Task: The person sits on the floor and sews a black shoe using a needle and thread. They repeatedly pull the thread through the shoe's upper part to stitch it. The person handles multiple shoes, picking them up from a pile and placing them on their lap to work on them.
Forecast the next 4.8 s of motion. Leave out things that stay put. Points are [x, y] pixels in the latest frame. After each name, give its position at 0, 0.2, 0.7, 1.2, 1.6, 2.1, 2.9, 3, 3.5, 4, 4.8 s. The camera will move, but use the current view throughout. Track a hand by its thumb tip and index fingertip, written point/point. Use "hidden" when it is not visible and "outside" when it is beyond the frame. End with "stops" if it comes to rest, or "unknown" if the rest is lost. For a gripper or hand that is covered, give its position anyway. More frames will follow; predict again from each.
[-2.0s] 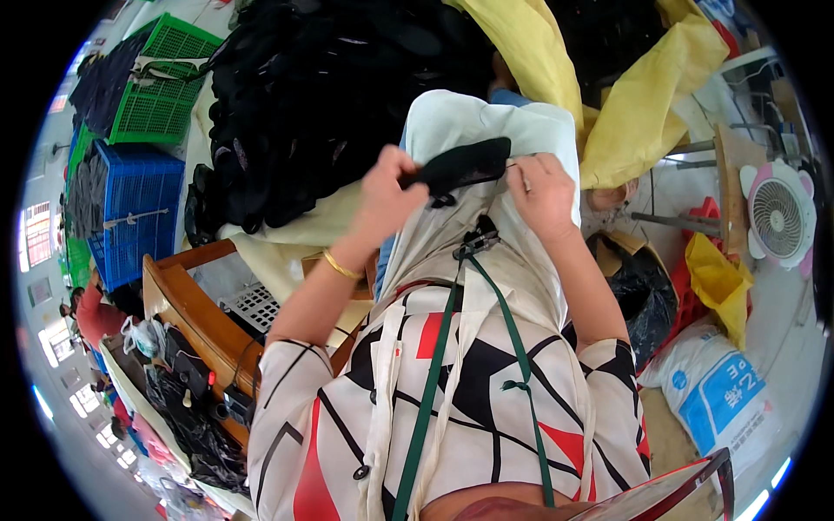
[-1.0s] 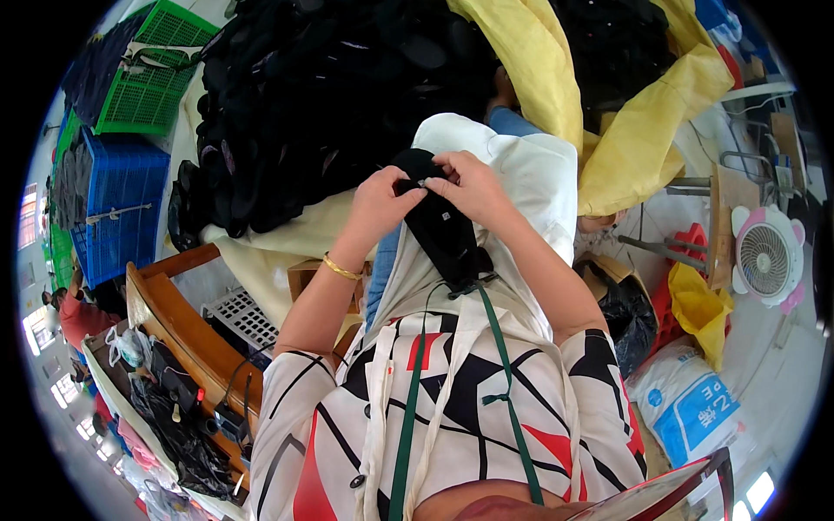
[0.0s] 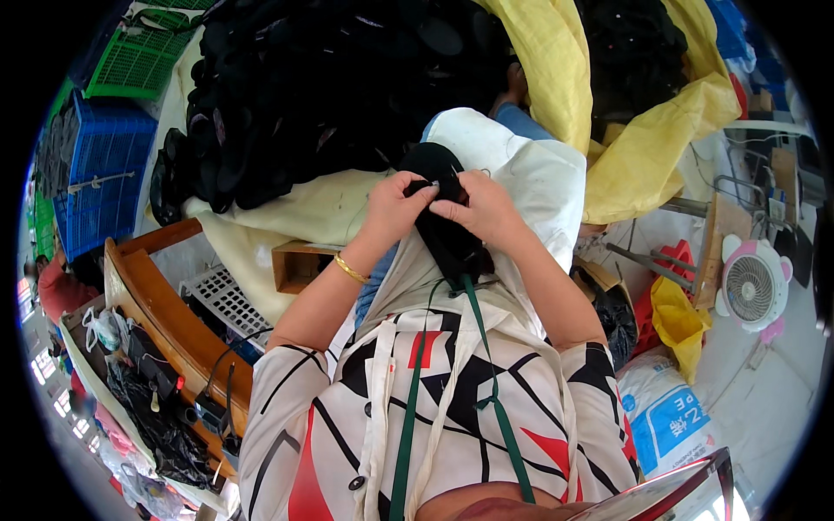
needle with black thread: hidden [457, 202] [490, 170] [481, 210] [481, 215] [515, 217] [438, 188] [436, 188] [433, 182] [434, 181] [426, 168]
left hand: [432, 190]/[427, 187] [431, 174]/[428, 181] [430, 168]/[427, 180] [427, 163]/[421, 175] [424, 173]/[421, 170] [446, 175]/[424, 168] [425, 172]/[419, 179] stops
right hand: [445, 200]/[458, 198] [457, 206]/[471, 206] [503, 157]/[491, 167] [522, 179]/[514, 211] [509, 198]/[500, 222] [521, 221]/[515, 214] [451, 194]/[447, 195] [447, 198]/[449, 195] [446, 201]/[449, 195] [446, 200]/[446, 192] [442, 166]/[441, 167]

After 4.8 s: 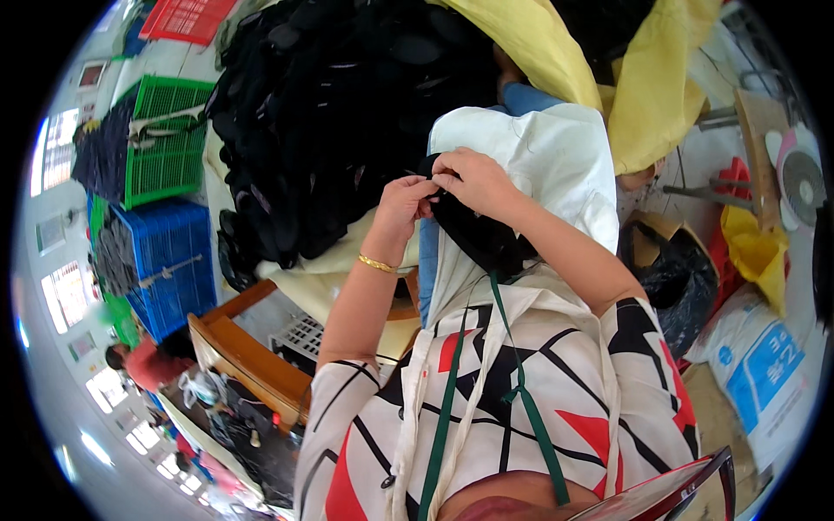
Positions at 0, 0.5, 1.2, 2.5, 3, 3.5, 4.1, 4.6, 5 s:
black cloth shoe: [467, 221] [473, 215] [475, 216] [491, 264] [495, 267] [486, 268] [494, 264] [512, 277] [507, 253]
needle with black thread: [431, 180] [521, 130] [471, 149] [556, 210] [594, 266] [519, 224] [560, 235] hidden hidden
left hand: [436, 180]/[433, 187] [439, 178]/[434, 189] [450, 195]/[441, 175] [503, 229]/[509, 214] [511, 244]/[501, 245] [506, 234]/[499, 232] [501, 224]/[498, 228] [535, 250]/[511, 243] [532, 225]/[522, 209]
right hand: [444, 172]/[445, 174] [544, 103]/[539, 113] [477, 160]/[479, 157] [558, 209]/[555, 208] [585, 275]/[580, 272] [527, 233]/[527, 231] [567, 227]/[561, 232] [638, 258]/[637, 259] [676, 254]/[673, 257]

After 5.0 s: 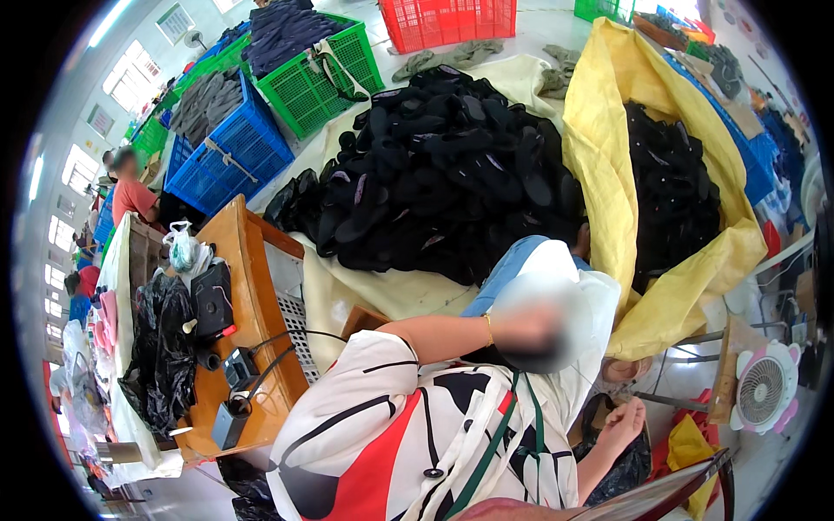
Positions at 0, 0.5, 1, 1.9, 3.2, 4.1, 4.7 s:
needle with black thread: hidden hidden [559, 362] [578, 351] [632, 363] [576, 336] [576, 336]
left hand: [548, 339]/[549, 324] [559, 345]/[545, 335] [548, 331]/[543, 334] [546, 332]/[540, 335] [547, 336]/[544, 333] [550, 318]/[545, 320] [551, 318]/[547, 320]
right hand: [638, 402]/[635, 404] [651, 447]/[653, 442] [563, 376]/[563, 374] [601, 345]/[595, 346] [646, 359]/[644, 358] [514, 368]/[537, 390] [526, 371]/[529, 379]

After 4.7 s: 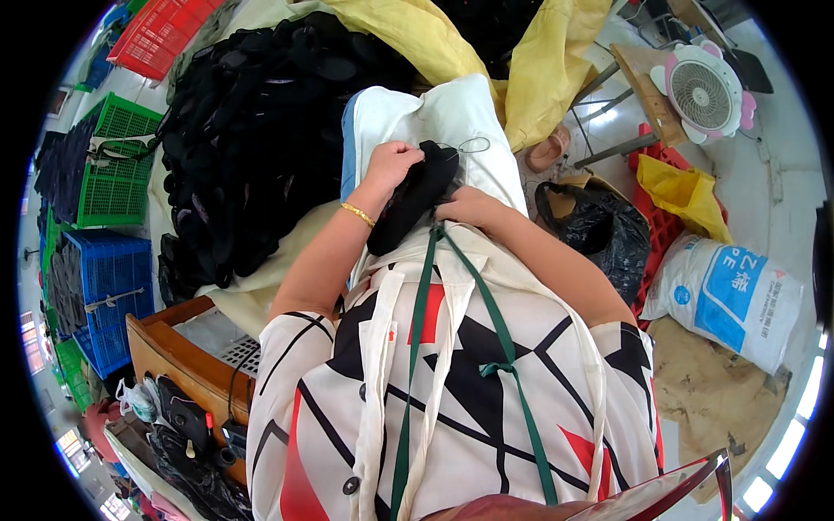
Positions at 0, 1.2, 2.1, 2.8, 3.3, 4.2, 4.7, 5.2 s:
black cloth shoe: [413, 198] [411, 212] [418, 209] [420, 159] [423, 160] [411, 171] [401, 168] hidden
needle with black thread: [461, 148] [461, 148] [467, 160] [602, 166] [473, 147] [480, 166] [486, 85] [489, 18]
small scissors on green strap: [439, 216] [440, 173] [443, 207] stops
left hand: [422, 154]/[421, 158] [423, 165]/[423, 170] [435, 182]/[434, 183] [423, 185]/[419, 176] [421, 183]/[420, 181] [396, 165]/[403, 169] [412, 179]/[401, 186] [380, 152]/[384, 151]
right hand: [440, 217]/[450, 222] [442, 174]/[452, 173] [465, 180]/[470, 176] [612, 154]/[610, 146] [450, 156]/[463, 165] [433, 168]/[444, 180] [436, 162]/[436, 183] outside/[481, 2]

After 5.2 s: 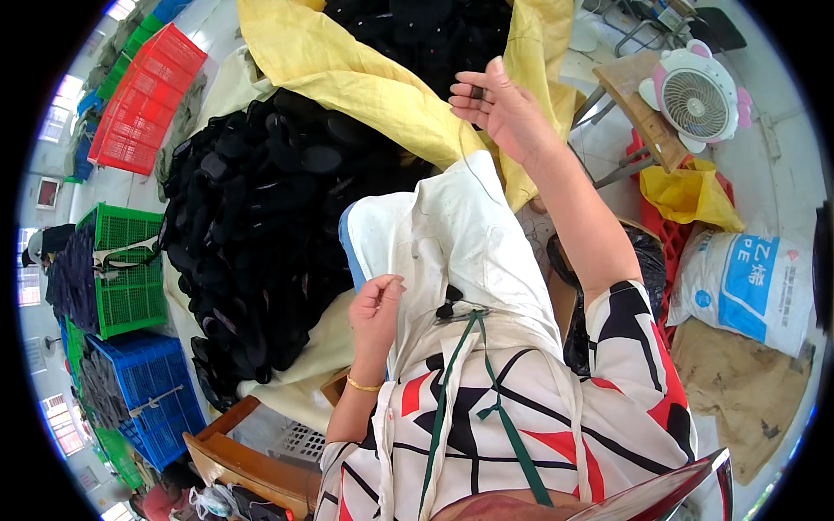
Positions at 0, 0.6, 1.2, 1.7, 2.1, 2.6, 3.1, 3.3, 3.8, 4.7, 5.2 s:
needle with black thread: [472, 99] [487, 237] [457, 251] [450, 295] [441, 304] [447, 309] [445, 310] [443, 317] [457, 346] [459, 362] [466, 354]
small black fabric petal: [444, 311] [450, 297] [432, 270] [430, 316] [435, 319] [436, 321] [439, 325] [437, 329] [441, 343] [447, 368] [452, 365]
small black fabric petal: [453, 294] [457, 290] [458, 269] [447, 311] [444, 320] [456, 315] [462, 327] [461, 333] [469, 371] [474, 382] [477, 380]
left hand: [394, 283]/[397, 279] [449, 292]/[448, 284] [427, 271]/[420, 274] [424, 299]/[438, 316] [428, 304]/[434, 315] [445, 322]/[441, 313] [445, 320]/[448, 314] [443, 329]/[442, 319] [440, 355]/[448, 348] [450, 365]/[455, 359] [456, 368]/[457, 358]
right hand: [489, 70]/[460, 87] [494, 231]/[488, 242] [453, 270]/[452, 269] [453, 302]/[448, 287] [451, 305]/[450, 296] [454, 303]/[452, 291] [464, 299]/[460, 296] [470, 294]/[465, 288] [477, 344]/[466, 341] [473, 354]/[466, 357] [469, 357]/[455, 344]

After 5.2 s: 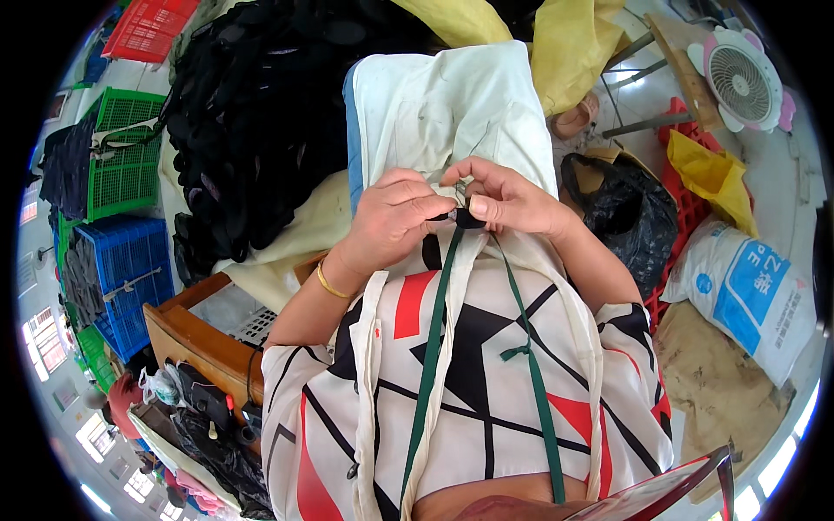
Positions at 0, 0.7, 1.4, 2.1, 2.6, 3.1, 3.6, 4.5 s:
needle with black thread: [459, 202] [429, 149] [436, 114] [478, 89] [461, 90] [444, 98] [421, 136] [407, 126]
small black fabric petal: [439, 215] [423, 168] [425, 135] [468, 100] [442, 101] [421, 98] hidden hidden
small black fabric petal: [469, 218] [461, 164] [454, 122] [488, 98] [468, 103] [449, 110] hidden hidden
black cloth shoe: hidden hidden hidden hidden [296, 123] [390, 150] [390, 126] [390, 130]
left hand: [444, 220]/[448, 203] [430, 174]/[429, 163] [431, 131]/[435, 127] [368, 127]/[364, 132] [299, 133]/[298, 119] [397, 186]/[395, 159] [392, 122]/[397, 118] [394, 125]/[394, 122]
right hand: [462, 205]/[448, 191] [440, 146]/[447, 153] [454, 121]/[456, 120] [488, 92]/[487, 97] [466, 97]/[465, 103] [451, 105]/[446, 111] [423, 151]/[424, 154] [422, 130]/[418, 131]

